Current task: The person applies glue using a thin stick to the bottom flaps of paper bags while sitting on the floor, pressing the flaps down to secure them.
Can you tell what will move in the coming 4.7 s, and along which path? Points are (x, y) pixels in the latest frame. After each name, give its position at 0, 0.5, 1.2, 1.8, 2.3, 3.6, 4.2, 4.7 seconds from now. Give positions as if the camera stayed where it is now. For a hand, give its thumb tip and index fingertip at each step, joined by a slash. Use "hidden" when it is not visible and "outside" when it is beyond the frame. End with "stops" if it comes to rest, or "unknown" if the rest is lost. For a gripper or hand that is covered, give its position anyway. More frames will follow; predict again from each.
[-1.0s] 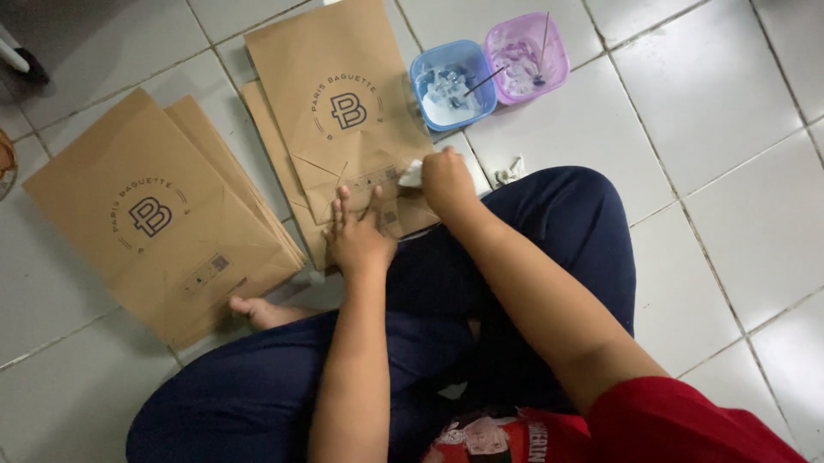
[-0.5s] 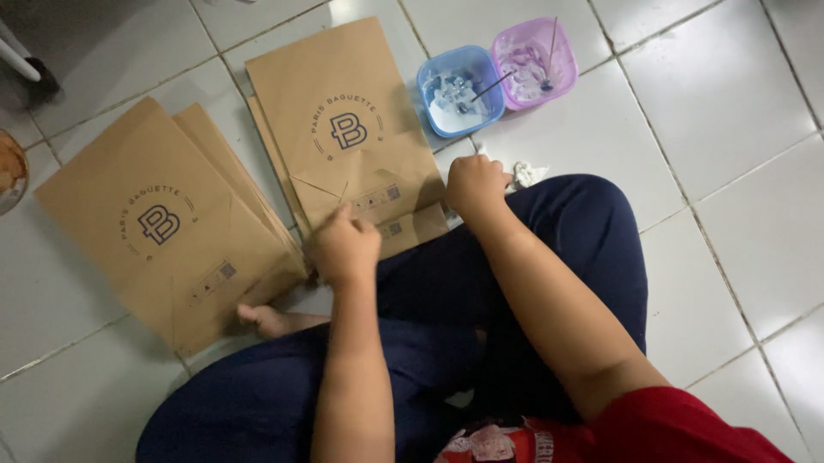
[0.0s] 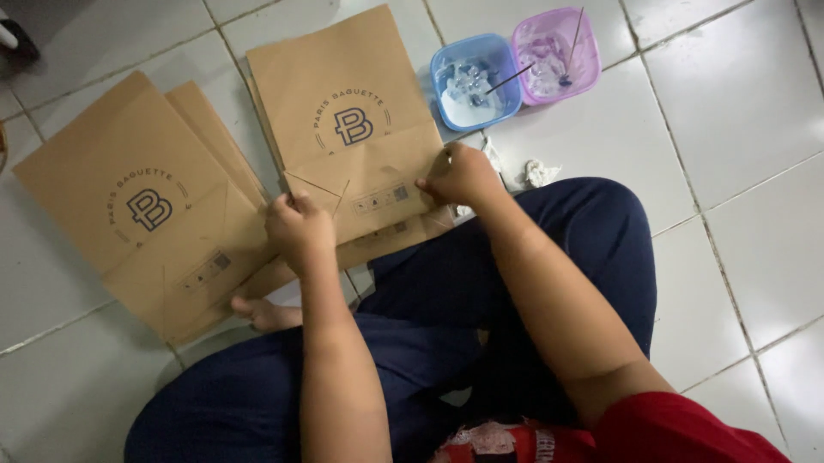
brown Paris Baguette paper bag: (349, 126) (351, 125) (151, 188) (185, 200) (188, 206) (171, 212) stops
left hand: (297, 193)/(291, 196) (270, 182)/(270, 192) (89, 286)/(109, 288) (110, 298)/(111, 299) (99, 281)/(99, 277) (304, 243)/(309, 265) (349, 228)/(353, 239) (359, 218)/(302, 194)
right hand: (419, 184)/(449, 156) (423, 165)/(428, 128) (238, 236)/(253, 189) (269, 239)/(286, 207) (288, 225)/(296, 198) (402, 191)/(400, 176) (407, 235)/(402, 228) (384, 191)/(382, 135)

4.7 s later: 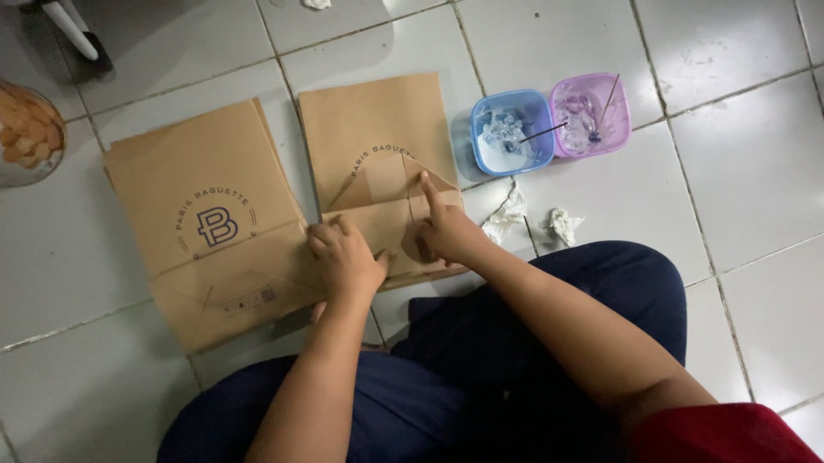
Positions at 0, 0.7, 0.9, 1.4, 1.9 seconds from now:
left hand: (391, 253)/(339, 224) (350, 260)/(329, 218) (330, 266)/(329, 220) (331, 262)/(320, 226) (336, 230)/(338, 229)
right hand: (419, 232)/(422, 178) (404, 236)/(386, 227) (396, 282)/(367, 276) (467, 177)/(458, 164) (550, 126)/(554, 129)

